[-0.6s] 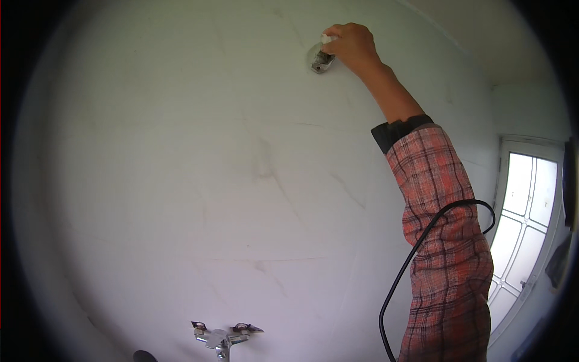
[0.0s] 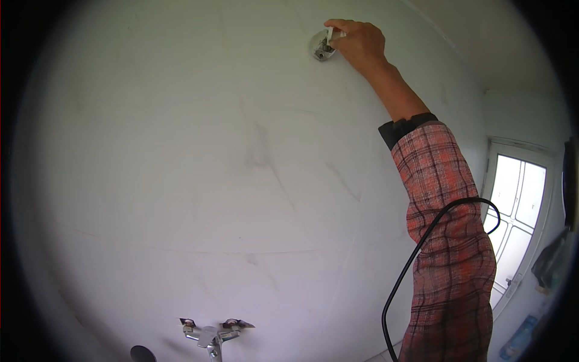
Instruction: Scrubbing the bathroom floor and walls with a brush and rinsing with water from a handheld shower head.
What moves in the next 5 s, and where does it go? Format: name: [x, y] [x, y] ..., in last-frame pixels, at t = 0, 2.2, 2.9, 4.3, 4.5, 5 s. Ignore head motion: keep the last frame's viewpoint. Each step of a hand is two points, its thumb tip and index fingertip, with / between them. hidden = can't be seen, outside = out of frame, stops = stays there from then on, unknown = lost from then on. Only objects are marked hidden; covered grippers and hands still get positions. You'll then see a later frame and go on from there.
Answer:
black handheld shower head: [142, 355] outside outside [452, 290] [444, 296] [443, 299]
left hand: outside outside outside [442, 299]/[440, 296] [434, 303]/[433, 300] [435, 304]/[438, 299]

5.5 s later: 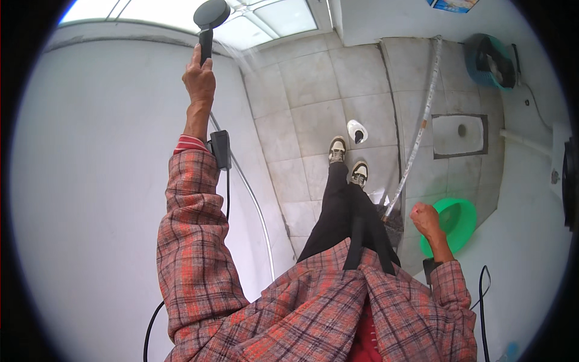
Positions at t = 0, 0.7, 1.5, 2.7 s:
black handheld shower head: [208, 26] [228, 7] outside [340, 12]
left hand: [209, 60]/[198, 46] [225, 43]/[218, 28] [291, 33]/[280, 18] [328, 53]/[320, 35]
right hand: [413, 213]/[416, 214] [401, 208]/[403, 209] [409, 212]/[409, 214] [411, 222]/[412, 223]

